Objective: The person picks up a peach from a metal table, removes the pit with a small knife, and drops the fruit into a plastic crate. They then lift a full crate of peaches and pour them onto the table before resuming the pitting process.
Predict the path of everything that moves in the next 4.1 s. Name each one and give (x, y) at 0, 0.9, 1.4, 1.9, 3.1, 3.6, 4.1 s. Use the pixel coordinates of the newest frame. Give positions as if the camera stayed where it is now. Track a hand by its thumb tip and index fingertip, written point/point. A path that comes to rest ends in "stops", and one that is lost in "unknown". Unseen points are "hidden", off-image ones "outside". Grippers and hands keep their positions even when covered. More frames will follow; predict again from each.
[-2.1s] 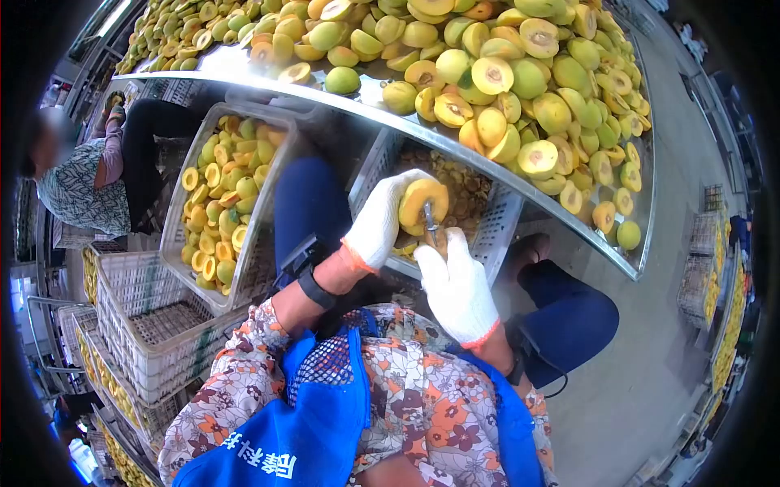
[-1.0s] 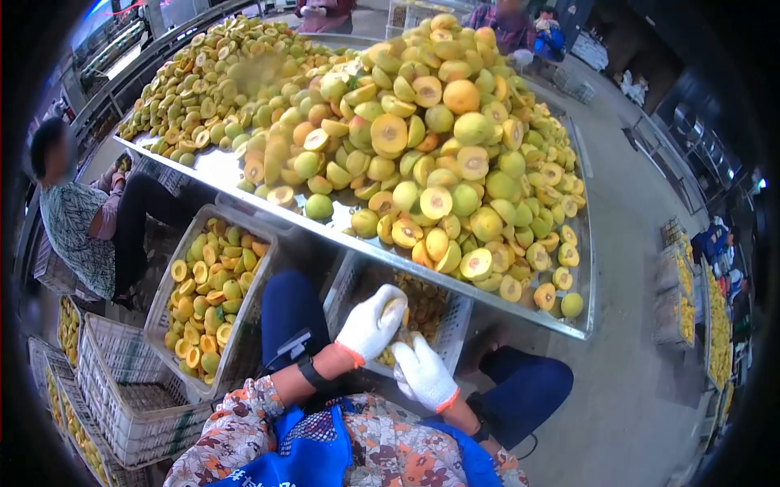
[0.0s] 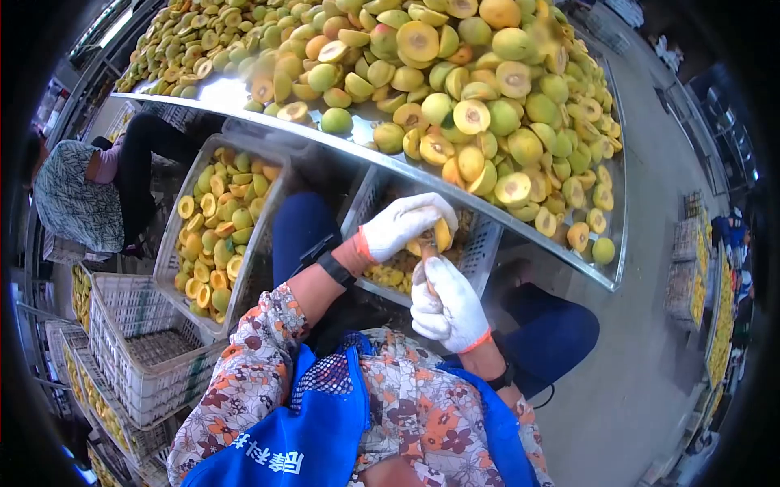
large yellow peach half: (417, 40) (417, 40) (417, 40) (417, 40) (412, 216) (407, 224) (422, 227)
left hand: (438, 217)/(452, 227) (437, 208)/(446, 218) (409, 187)/(439, 205) (242, 171)/(225, 158) (409, 203)/(420, 188) (395, 202)/(412, 196) (415, 216)/(425, 210)
right hand: (434, 263)/(422, 279) (437, 262)/(430, 287) (436, 266)/(431, 296) (427, 281)/(431, 290) (424, 270)/(428, 255) (425, 286)/(424, 268) (424, 279)/(424, 268)

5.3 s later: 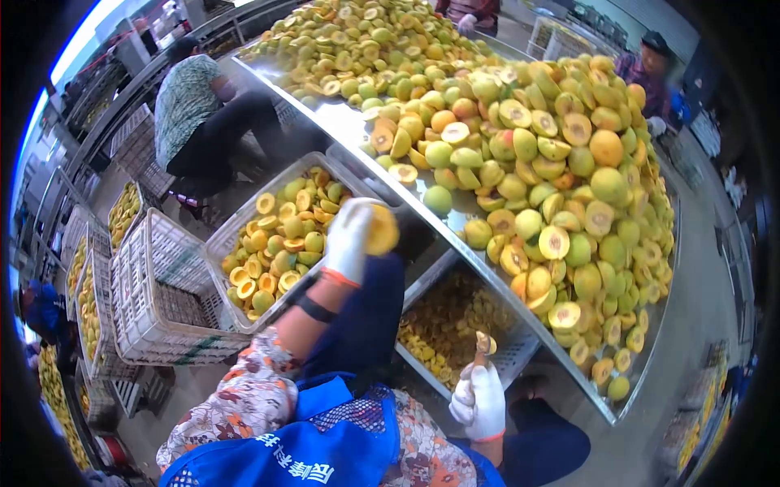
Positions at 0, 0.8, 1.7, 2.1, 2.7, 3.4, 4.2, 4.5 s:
small pitting knife with wooden handle: (481, 353) (469, 356) (485, 336) (479, 341) (469, 348) (477, 355) stops
yellow-green peach half: hidden hidden (465, 307) (477, 317) (481, 324) (485, 336) (472, 284) hidden
left hand: (377, 218)/(379, 211) (460, 170)/(462, 148) (461, 276)/(481, 289) (471, 281)/(488, 299) (490, 311)/(484, 316) (489, 316)/(492, 329) (453, 245)/(483, 262) (341, 214)/(340, 203)
right hand: (481, 370)/(470, 376) (463, 368)/(462, 369) (466, 353)/(472, 343) (459, 356)/(477, 344) (448, 376)/(455, 357) (470, 364)/(464, 369) (480, 365)/(463, 372) (472, 370)/(469, 378)

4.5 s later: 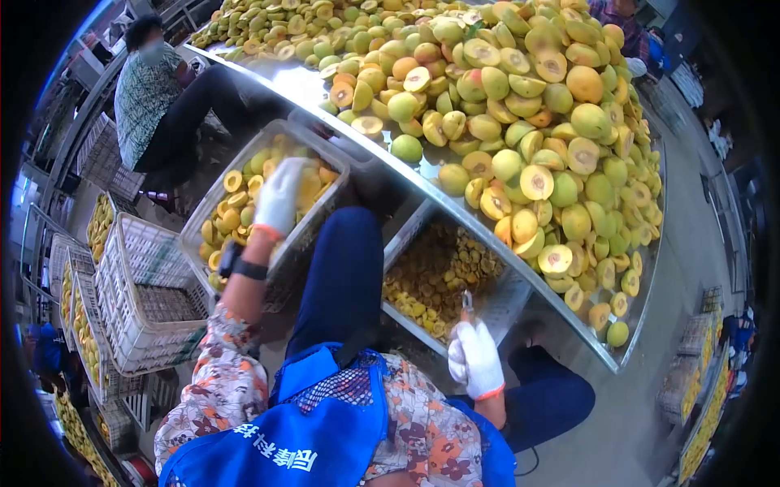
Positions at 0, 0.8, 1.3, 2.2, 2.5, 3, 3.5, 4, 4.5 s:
small pitting knife with wooden handle: (467, 309) (475, 305) (470, 281) (467, 306) (455, 313) (465, 314) (468, 308) (451, 278) (448, 289)
yellow peach half: hidden (427, 150) (464, 252) (476, 277) (464, 285) hidden hidden hidden hidden
yellow-green peach half: hidden hidden (441, 153) (441, 153) (441, 153) (441, 153) (438, 190) (433, 244) (434, 259)
left hand: (305, 177)/(303, 166) (435, 154)/(423, 133) (458, 227)/(470, 225) (482, 266)/(490, 267) (470, 278)/(486, 282) (282, 187)/(268, 170) (431, 153)/(435, 143) (421, 262)/(442, 216) (434, 263)/(451, 241)
right hand: (463, 326)/(461, 334) (456, 329)/(463, 319) (454, 299)/(472, 286) (463, 325)/(456, 309) (463, 323)/(447, 334) (458, 329)/(457, 334) (459, 322)/(457, 319) (437, 294)/(453, 280) (431, 302)/(445, 290)

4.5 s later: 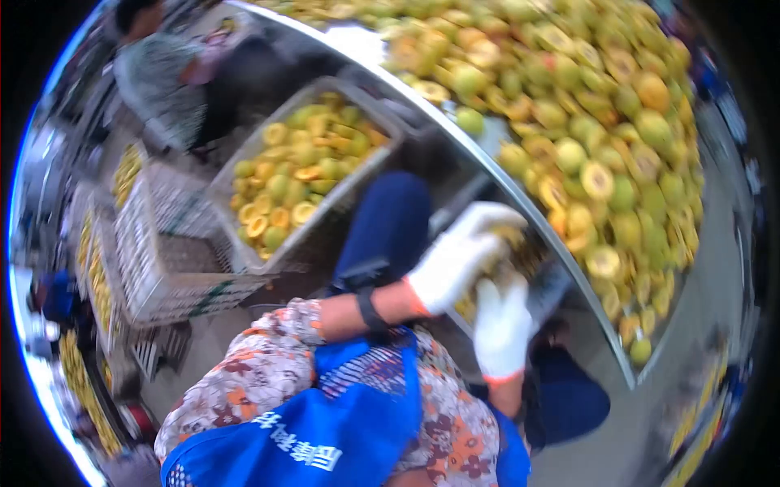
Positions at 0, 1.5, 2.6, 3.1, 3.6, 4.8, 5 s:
small pitting knife with wooden handle: (503, 274) (491, 291) (486, 276) (485, 262) (500, 284) (517, 288) (500, 291)
yellow-green peach half: (502, 240) hidden (500, 243) (490, 228) hidden hidden hidden
yellow peach half: hidden hidden (492, 136) (492, 136) (492, 136) (500, 246) (499, 255)
left hand: (500, 245)/(517, 224) (506, 248)/(512, 251) (503, 223)/(519, 226) (483, 190)/(509, 199) (314, 140)/(313, 134) (501, 218)/(515, 219) (502, 211)/(518, 231)
right hand: (485, 285)/(499, 274) (497, 297)/(483, 299) (493, 280)/(477, 289) (492, 271)/(470, 284) (491, 299)/(492, 300) (499, 304)/(514, 293) (485, 314)/(493, 298)

